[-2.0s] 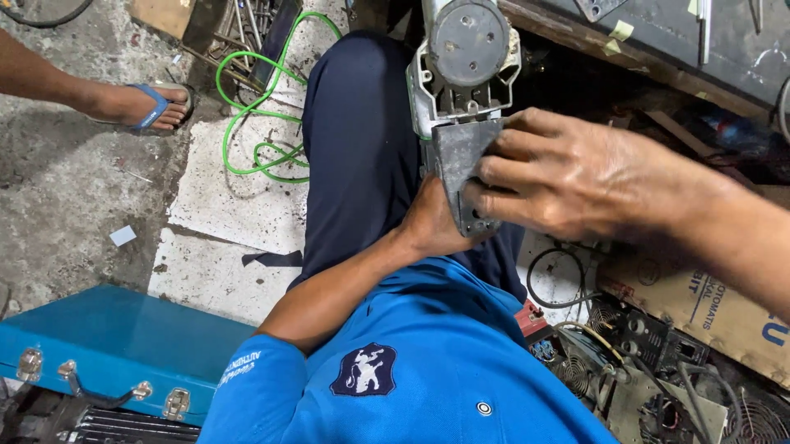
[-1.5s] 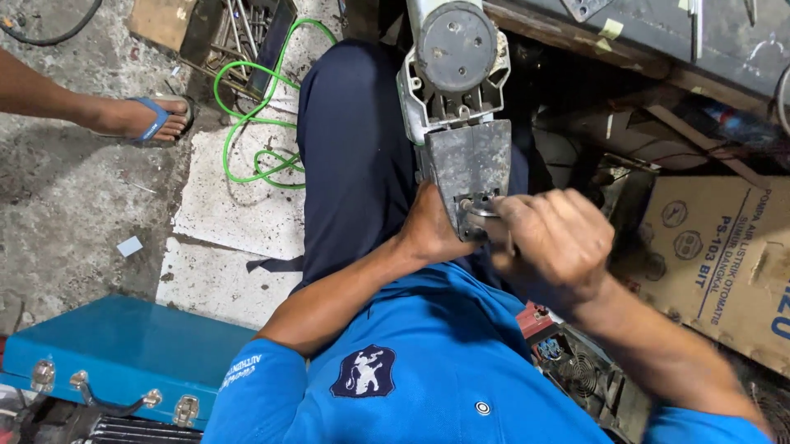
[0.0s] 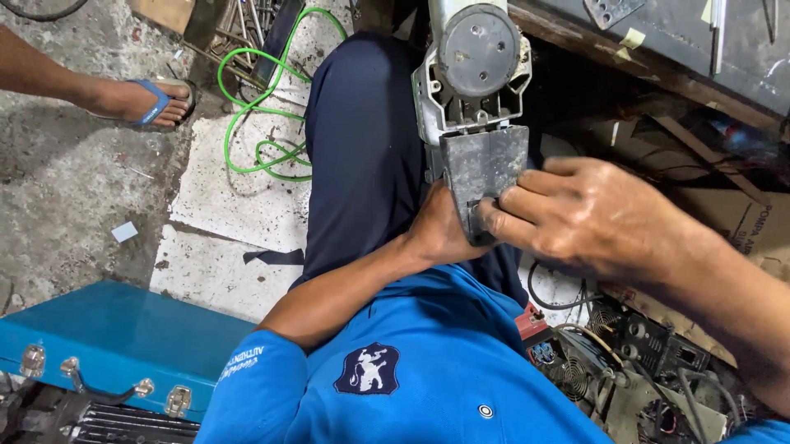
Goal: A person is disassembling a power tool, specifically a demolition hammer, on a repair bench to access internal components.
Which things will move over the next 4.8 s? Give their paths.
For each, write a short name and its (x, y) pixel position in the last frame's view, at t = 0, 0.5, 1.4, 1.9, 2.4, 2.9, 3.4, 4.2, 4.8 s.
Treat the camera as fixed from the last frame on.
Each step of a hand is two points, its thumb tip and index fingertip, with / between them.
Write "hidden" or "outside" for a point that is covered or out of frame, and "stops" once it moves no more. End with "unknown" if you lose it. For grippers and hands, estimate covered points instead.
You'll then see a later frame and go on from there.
green and grey demolition hammer: (472, 109) (470, 108) (476, 104) (482, 95) (479, 101) (480, 99) (481, 102) (485, 111) (472, 101)
silver hex key: (481, 212) (482, 218) (553, 189) (570, 159) (589, 184) (635, 170) hidden hidden hidden
left hand: (516, 215)/(494, 206) (517, 217)/(493, 210) (527, 216)/(499, 211) (546, 223)/(512, 217) (550, 218)/(516, 224) (543, 216)/(516, 219) (546, 204)/(516, 219) (393, 175)/(429, 182) (438, 178)/(406, 163)
right hand: (513, 218)/(495, 213) (516, 237)/(496, 191) (565, 193)/(555, 179) (587, 163)/(561, 165) (605, 192)/(579, 187) (664, 174)/(624, 168) (538, 190)/(590, 118) (610, 167)/(603, 102) (598, 177)/(572, 121)

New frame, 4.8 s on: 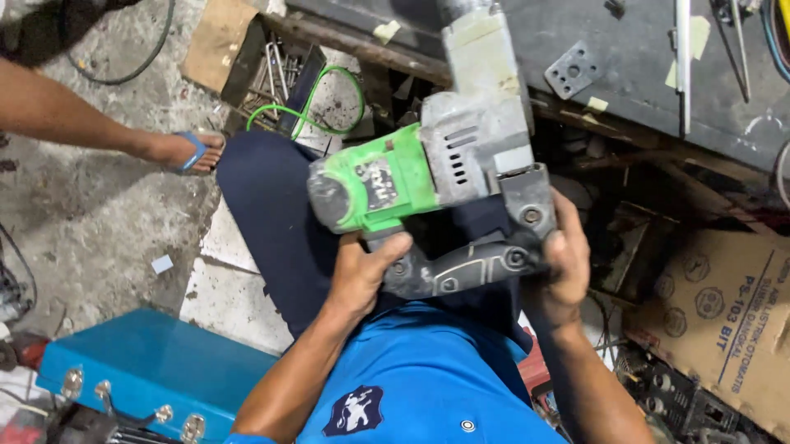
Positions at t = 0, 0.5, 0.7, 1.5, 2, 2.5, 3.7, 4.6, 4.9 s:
green and grey demolition hammer: (444, 166) (424, 103) (425, 85) outside outside outside outside outside outside
silver hex key: hidden hidden hidden hidden (753, 54) outside outside outside outside
short black bolt: (615, 7) (615, 7) (615, 7) (615, 7) (615, 7) (615, 7) outside outside outside
left hand: (415, 234)/(393, 217) (375, 176)/(365, 184) (353, 155)/(369, 197) outside/(349, 33) (348, 102)/(321, 58) (439, 85)/(460, 44) (467, 28)/(466, 33) (437, 50)/(455, 51) (439, 50)/(458, 47)
right hand: (553, 241)/(539, 183) (525, 213)/(512, 172) (544, 206)/(515, 155) (576, 74)/(507, 53) (743, 61)/(754, 43) outside outside outside outside

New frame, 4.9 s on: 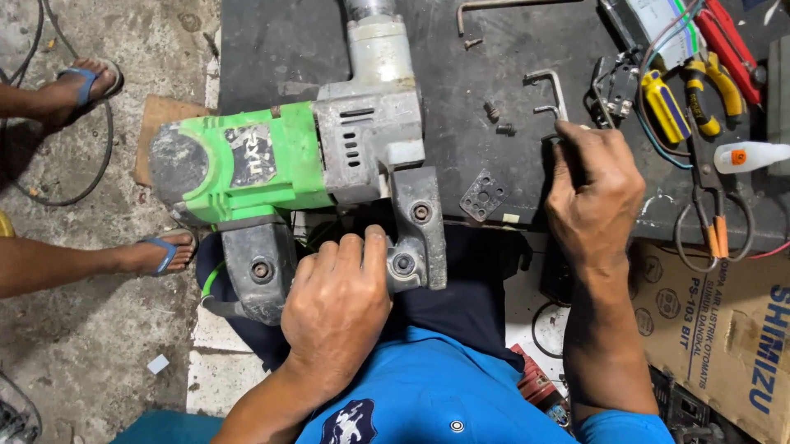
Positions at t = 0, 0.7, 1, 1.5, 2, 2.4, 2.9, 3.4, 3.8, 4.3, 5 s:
silver hex key: (559, 138) (484, 190) (435, 208) (437, 218) (453, 208) (452, 209) (462, 212) (461, 210) (441, 196) (419, 177) (392, 154)
left hand: (351, 246)/(368, 232) (356, 238)/(366, 233) (356, 242)/(365, 235) (360, 248)/(361, 245) (355, 247)/(364, 240) (357, 247)/(366, 228) (364, 252)/(372, 231) (361, 262)/(371, 235) (361, 252)/(370, 256) (377, 275)/(385, 222) (358, 262)/(379, 253)
right hand: (558, 143)/(562, 121) (477, 193)/(479, 182) (436, 210)/(437, 200) (431, 211)/(434, 201) (505, 164)/(474, 171) (559, 148)/(502, 149) (542, 132)/(499, 148) (553, 140)/(495, 149) (431, 161)/(475, 176) (397, 203)/(472, 197) (420, 233)/(437, 178)

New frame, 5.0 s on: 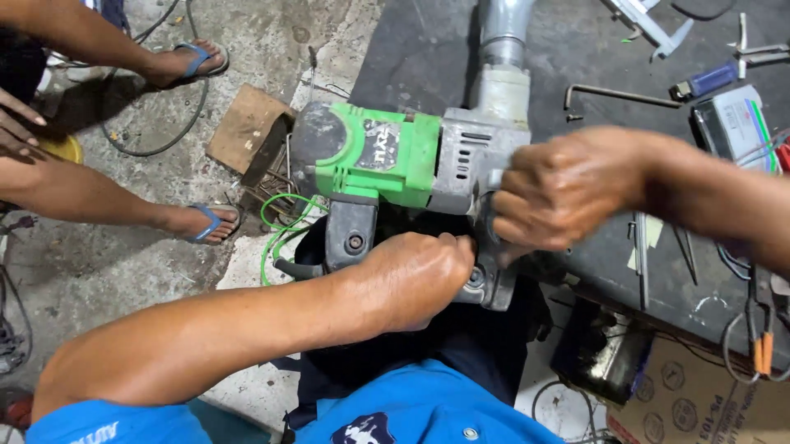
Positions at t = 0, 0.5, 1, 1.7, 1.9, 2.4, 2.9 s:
green and grey demolition hammer: (442, 160) (442, 158) (446, 174) (453, 195) (450, 201) stops
silver hex key: (495, 185) (545, 174) (445, 204) (557, 247) (563, 243) (573, 245) (573, 245)
left hand: (423, 274)/(446, 270) (436, 257)/(447, 262) (462, 277)/(466, 256) (478, 299)/(480, 285) (483, 303)/(485, 291) (481, 307)/(494, 281) (493, 308)/(492, 297)
right hand: (499, 260)/(529, 216) (513, 198)/(579, 191) (463, 208)/(472, 216) (587, 250)/(579, 246) (590, 235)/(597, 225) (484, 342)/(510, 293) (525, 382)/(538, 370)

